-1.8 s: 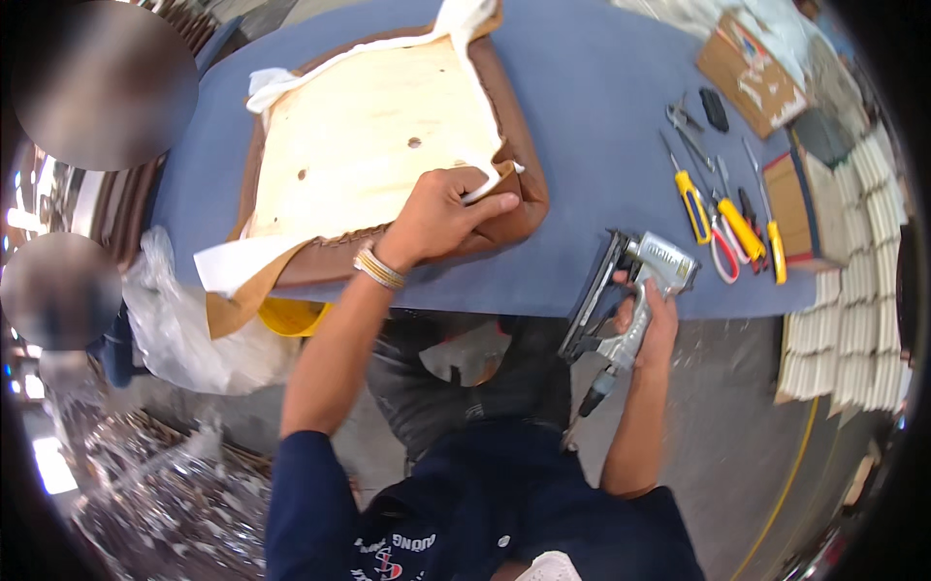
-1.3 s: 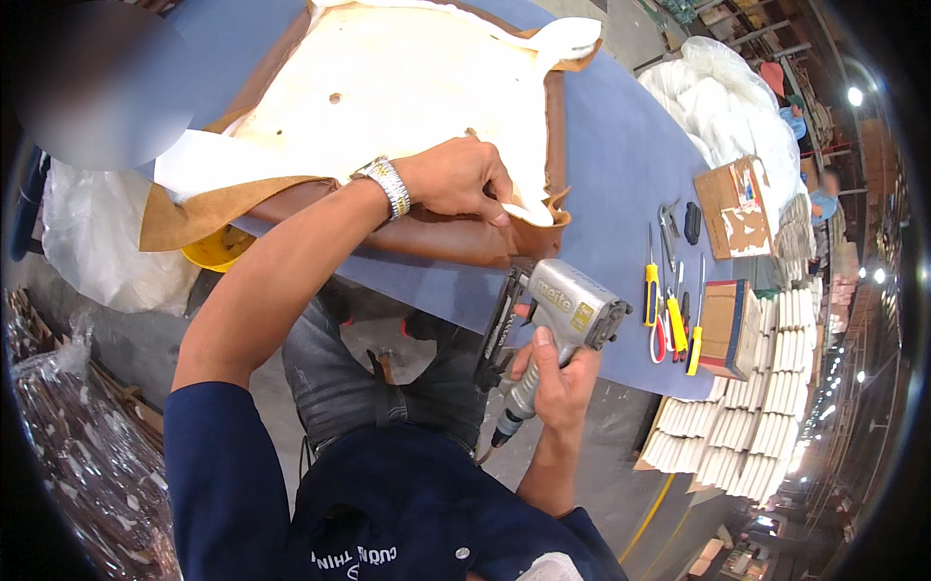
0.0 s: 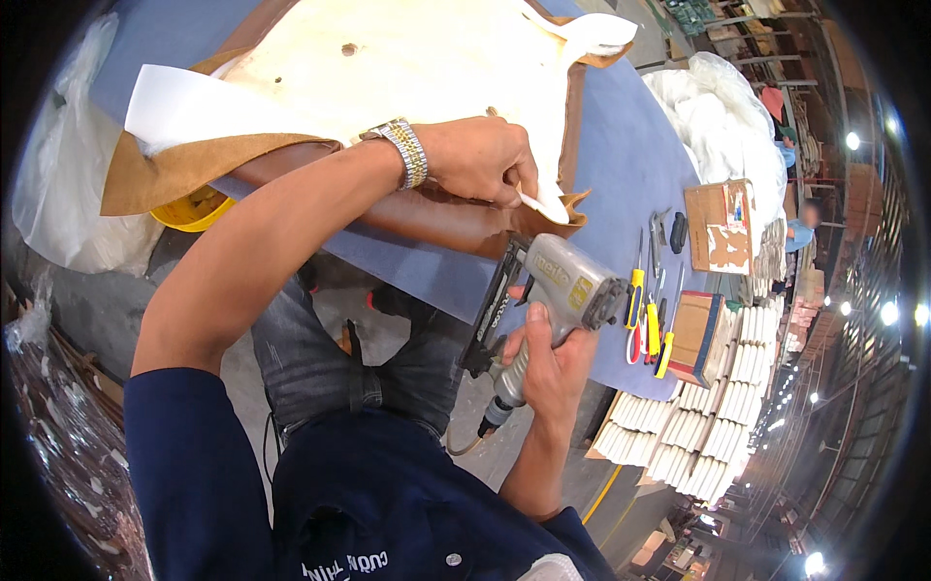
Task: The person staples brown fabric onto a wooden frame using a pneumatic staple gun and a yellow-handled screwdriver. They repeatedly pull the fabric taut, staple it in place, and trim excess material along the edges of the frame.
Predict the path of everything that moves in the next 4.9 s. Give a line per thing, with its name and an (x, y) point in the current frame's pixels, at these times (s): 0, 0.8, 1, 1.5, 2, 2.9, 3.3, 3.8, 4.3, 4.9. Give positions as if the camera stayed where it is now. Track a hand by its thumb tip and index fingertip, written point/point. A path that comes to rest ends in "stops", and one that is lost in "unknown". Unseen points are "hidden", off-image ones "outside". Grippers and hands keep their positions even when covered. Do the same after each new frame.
silver pneumatic staple gun: (538, 314) (515, 366) (510, 348) (500, 316) (517, 365) (503, 320) (507, 318) (512, 382) (509, 380) (487, 351)
wooden seat panel with brown fabric cover: (410, 94) (385, 87) (392, 90) (387, 92) (386, 88) (383, 96) (382, 88) (396, 90) (394, 91) (374, 90)
left hand: (508, 201)/(524, 201) (465, 226)/(469, 203) (472, 219)/(466, 206) (482, 210)/(477, 213) (475, 225)/(471, 208) (487, 216)/(470, 210) (475, 211)/(469, 206) (489, 237)/(466, 202) (447, 258)/(429, 210) (477, 220)/(462, 209)
right hand: (531, 305)/(549, 275) (506, 372)/(517, 331) (498, 348)/(514, 309) (495, 311)/(505, 279) (507, 362)/(516, 323) (493, 322)/(509, 286) (494, 318)/(508, 283) (496, 386)/(503, 352) (490, 391)/(502, 351) (468, 358)/(484, 317)

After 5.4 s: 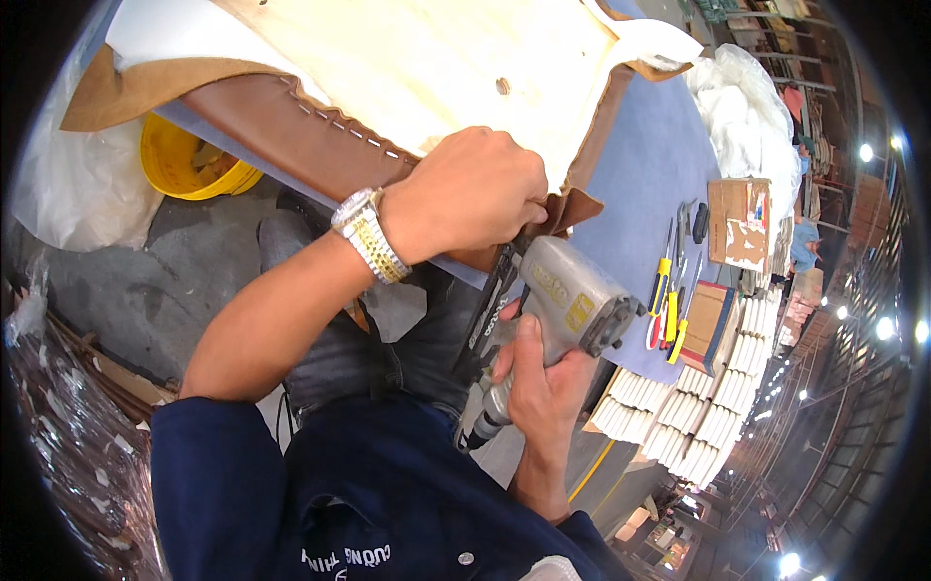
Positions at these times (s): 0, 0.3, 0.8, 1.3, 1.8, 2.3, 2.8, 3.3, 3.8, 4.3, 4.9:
silver pneumatic staple gun: (541, 320) (547, 355) (541, 354) (536, 332) (538, 317) (626, 263) stops
yellow and blue handled screwdriver: (662, 275) (662, 275) (662, 275) (662, 275) (662, 275) (662, 275) (673, 260) (531, 333) (542, 326) (507, 320) (491, 322)
wooden seat panel with brown fabric cover: (431, 61) (421, 43) (413, 28) (419, 42) (424, 55) (394, 20) (387, 8) (403, 5) (404, 3) (393, 23) (399, 5)
left hand: (532, 214)/(517, 204) (527, 213)/(492, 181) (525, 210)/(478, 188) (541, 209)/(502, 186) (540, 212)/(502, 195) (464, 176)/(433, 147) (472, 175)/(463, 113) (439, 177)/(497, 109) (429, 175)/(489, 114) (435, 208)/(501, 129) (430, 182)/(509, 105)
right hand: (529, 315)/(536, 281) (526, 356)/(542, 311) (515, 363)/(530, 321) (505, 342)/(528, 302) (512, 328)/(521, 296) (638, 262)/(658, 240) (660, 282)/(668, 279) (518, 375)/(536, 333) (525, 366)/(534, 327) (503, 356)/(511, 323) (479, 340)/(468, 305)

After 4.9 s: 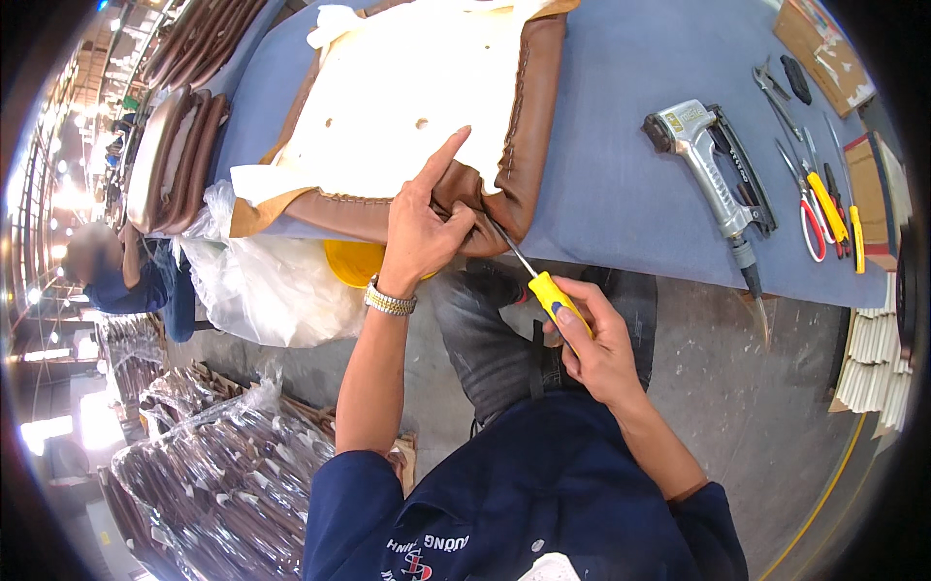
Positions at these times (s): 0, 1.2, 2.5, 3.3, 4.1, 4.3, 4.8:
silver pneumatic staple gun: (714, 174) (714, 174) (714, 174) (749, 173) (584, 292) stops
yellow and blue handled screwdriver: (544, 286) (448, 339) (787, 186) stops
wooden seat panel with brown fabric cover: (407, 107) (410, 104) (419, 112) (419, 106) (447, 111) (455, 114) (461, 128)
left hand: (456, 207)/(462, 130) (371, 294)/(398, 277) (505, 236)/(481, 171) (498, 200)/(465, 202) (500, 182)/(478, 195) (502, 185)/(484, 194) (495, 192)/(478, 201)
right hand: (566, 310)/(555, 284) (471, 363)/(460, 330) (491, 194)/(489, 176) (730, 187)/(741, 156) (559, 314)/(563, 275) (552, 317)/(565, 266) (540, 319)/(551, 273)

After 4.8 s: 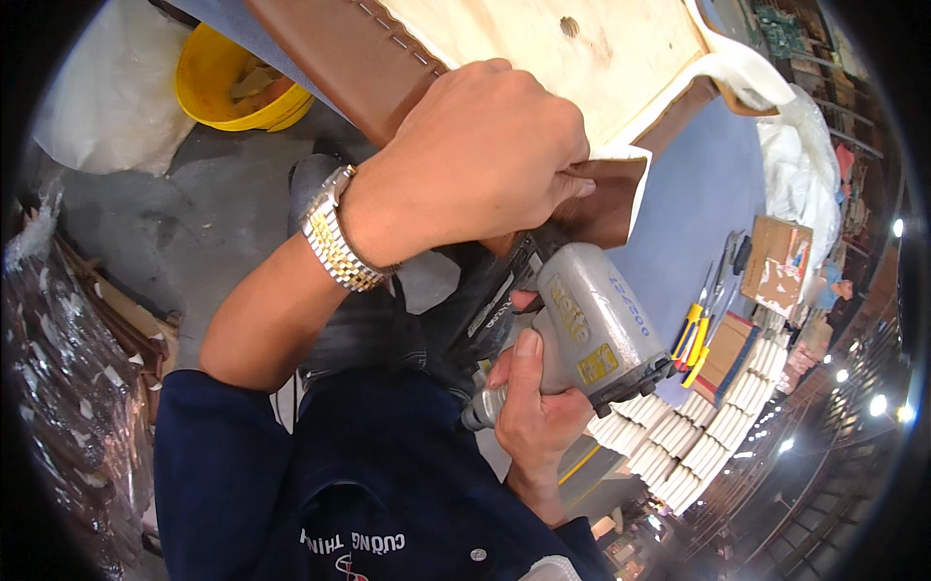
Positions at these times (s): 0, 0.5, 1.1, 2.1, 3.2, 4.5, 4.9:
silver pneumatic staple gun: (561, 328) (513, 339) (505, 334) (519, 326) (530, 298) (505, 338) (496, 322)
wooden seat panel with brown fabric cover: (509, 29) outside outside outside outside outside outside
left hand: (571, 178)/(531, 160) (531, 172)/(569, 101) (471, 200)/(483, 137) (556, 178)/(500, 146) (504, 156)/(497, 121) (492, 197)/(457, 160) (513, 171)/(466, 140)
right hand: (503, 339)/(543, 296) (486, 364)/(490, 345) (482, 362)/(493, 336) (480, 340)/(520, 306) (482, 323)/(491, 295) (467, 354)/(494, 318) (460, 335)/(496, 303)

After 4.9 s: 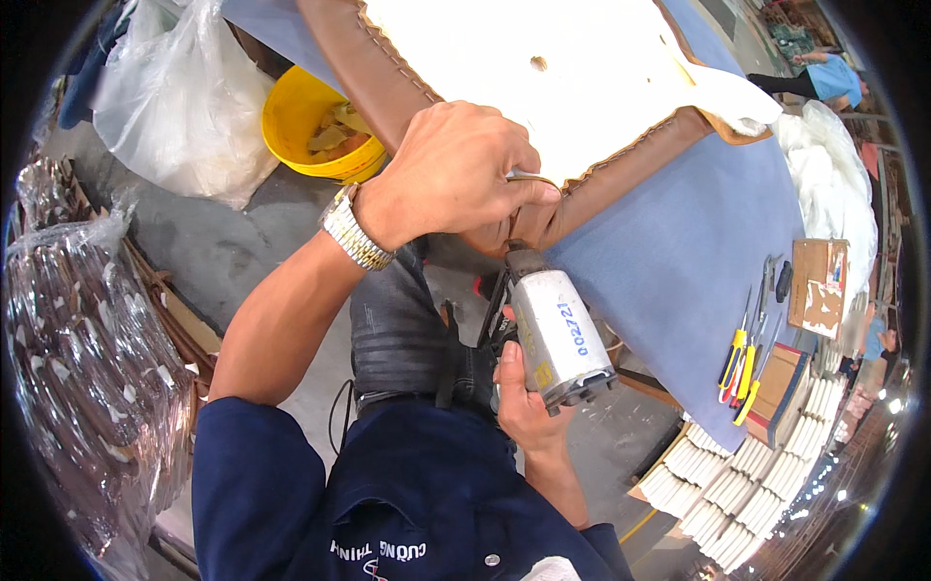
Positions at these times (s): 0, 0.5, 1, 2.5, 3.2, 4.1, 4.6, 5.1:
silver pneumatic staple gun: (541, 334) (563, 335) (714, 328) (712, 297) stops
yellow and blue handled screwdriver: (738, 346) (738, 346) hidden (639, 347) (664, 324) (599, 321) (574, 285) (549, 381)
wooden seat panel with brown fabric cover: (516, 52) (507, 63) (516, 38) (552, 65) (556, 63) (614, 77) (633, 81) (644, 107)
left hand: (548, 198)/(513, 177) (548, 211)/(520, 198) (491, 195)/(494, 112) (629, 220)/(617, 199) (624, 218)/(613, 200) (597, 206)/(601, 185) (592, 209)/(592, 170) (348, 187)/(352, 177)
right hand: (511, 350)/(541, 315) (504, 354)/(526, 316) (689, 336)/(716, 307) (623, 383)/(650, 349) (656, 380)/(660, 337) (584, 349)/(610, 322) (584, 318)/(577, 279) (552, 417)/(571, 378)

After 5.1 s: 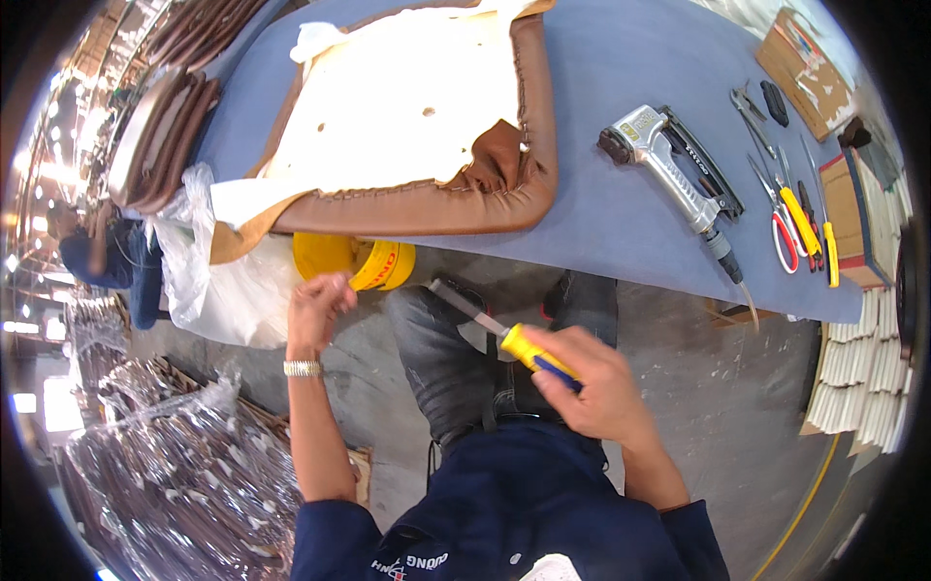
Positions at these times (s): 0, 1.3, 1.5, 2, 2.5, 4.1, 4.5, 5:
yellow and blue handled screwdriver: (516, 343) (547, 267) (563, 250) (515, 275) (445, 343) (547, 273) (542, 258) (530, 250)
left hand: (340, 281)/(344, 274) (506, 166)/(490, 154) (504, 164)/(492, 154) (399, 156)/(415, 141) (382, 297)/(384, 291) (490, 175)/(474, 162) (478, 163)/(473, 155) (477, 163)/(478, 155)
right hand: (538, 376)/(528, 330) (548, 295)/(559, 256) (569, 273)/(568, 254) (533, 293)/(520, 270) (466, 368)/(455, 333) (556, 294)/(551, 267) (542, 289)/(555, 248) (539, 266)/(542, 238)

